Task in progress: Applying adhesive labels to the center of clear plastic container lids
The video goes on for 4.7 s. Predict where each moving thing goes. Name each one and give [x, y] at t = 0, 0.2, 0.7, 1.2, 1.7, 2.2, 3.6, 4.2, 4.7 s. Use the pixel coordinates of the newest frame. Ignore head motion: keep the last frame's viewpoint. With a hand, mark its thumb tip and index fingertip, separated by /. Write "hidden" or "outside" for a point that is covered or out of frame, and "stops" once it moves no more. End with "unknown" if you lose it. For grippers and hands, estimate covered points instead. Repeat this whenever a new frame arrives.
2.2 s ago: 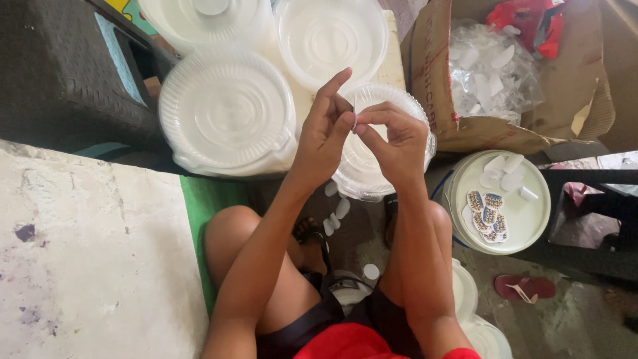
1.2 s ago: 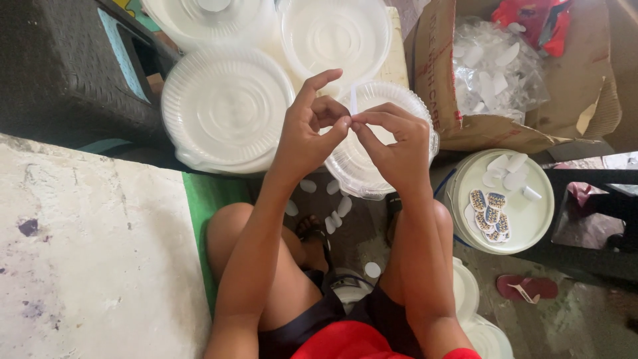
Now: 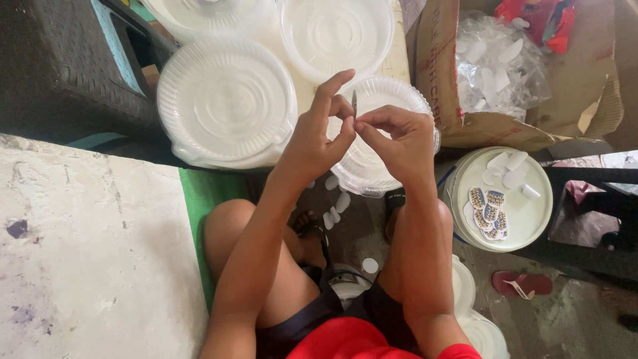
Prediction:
round printed New Year sticker: [354, 105] [351, 103] [351, 102] [352, 102] [352, 105] [351, 107] [351, 103] [361, 109] [365, 112]
left hand: [349, 123]/[350, 70] [349, 123]/[352, 75] [349, 122]/[352, 73] [349, 123]/[353, 77] [349, 122]/[357, 85] [348, 123]/[355, 86] [350, 125]/[351, 77] [356, 123]/[358, 78] [370, 127]/[361, 81]
right hand: [355, 125]/[359, 122] [355, 125]/[357, 122] [356, 123]/[359, 119] [356, 122]/[358, 119] [354, 122]/[358, 121] [354, 122]/[356, 122] [357, 125]/[353, 124] [367, 122]/[368, 129] [377, 130]/[377, 132]

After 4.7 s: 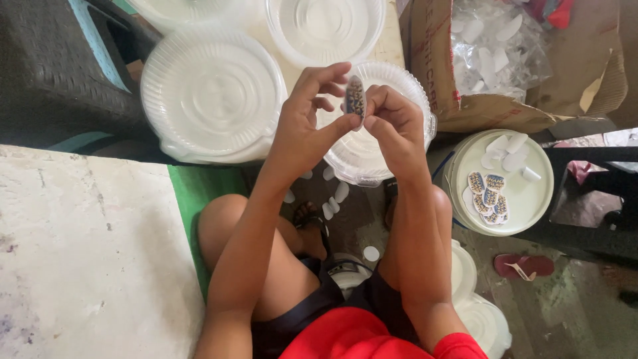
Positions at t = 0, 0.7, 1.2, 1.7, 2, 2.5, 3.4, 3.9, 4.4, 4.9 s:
round printed New Year sticker: [355, 101] [331, 99] [349, 114] [345, 113] [347, 113] stops
left hand: [360, 116]/[348, 68] [342, 116]/[348, 110] [357, 131]/[357, 138] [354, 130]/[355, 139] [355, 130]/[357, 136] [359, 131]/[355, 141] [358, 135]/[358, 142] [359, 135]/[355, 143] stops
right hand: [369, 119]/[368, 122] [352, 130]/[357, 125] [351, 142]/[358, 140] [356, 139]/[360, 138] [357, 138]/[360, 139] [356, 139]/[362, 140] [359, 140]/[363, 144] [360, 137]/[365, 143] [365, 137]/[368, 141] [366, 138]/[370, 142]

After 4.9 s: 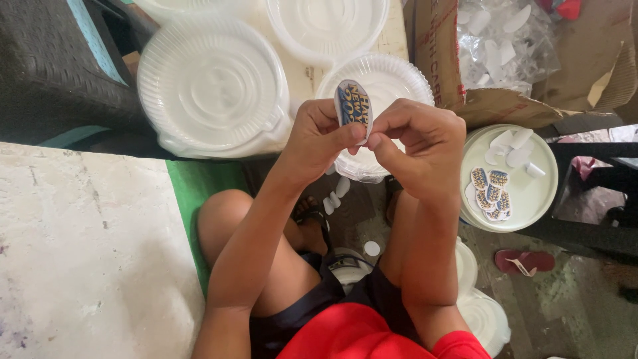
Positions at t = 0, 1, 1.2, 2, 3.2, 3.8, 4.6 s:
round printed New Year sticker: [353, 109] [378, 103] [378, 102] [355, 80] [381, 103] [394, 99] [396, 117]
white sticker backing paper: hidden hidden hidden hidden [409, 101] [521, 60] hidden
left hand: [365, 128]/[358, 141] [376, 122]/[373, 109] [378, 122]/[377, 106] [326, 95]/[328, 102] [359, 102]/[356, 109] [370, 111]/[369, 120] [389, 133]/[388, 128]
right hand: [368, 133]/[372, 138] [380, 118]/[382, 128] [378, 116]/[377, 125] [398, 101]/[394, 105] [428, 93]/[427, 98] [492, 74]/[528, 42] [407, 122]/[412, 107]

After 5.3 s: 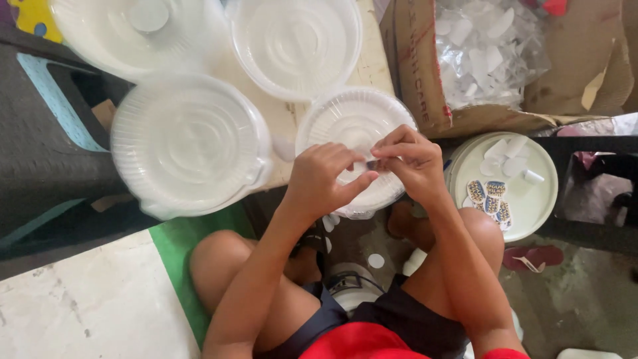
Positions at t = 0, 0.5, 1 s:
round printed New Year sticker: [373, 165] [353, 160] [362, 149]
left hand: [375, 171]/[366, 164] [348, 164]/[350, 159] [350, 158]/[347, 147]
right hand: [376, 157]/[373, 154] [352, 167]/[348, 132] [375, 145]/[375, 131]

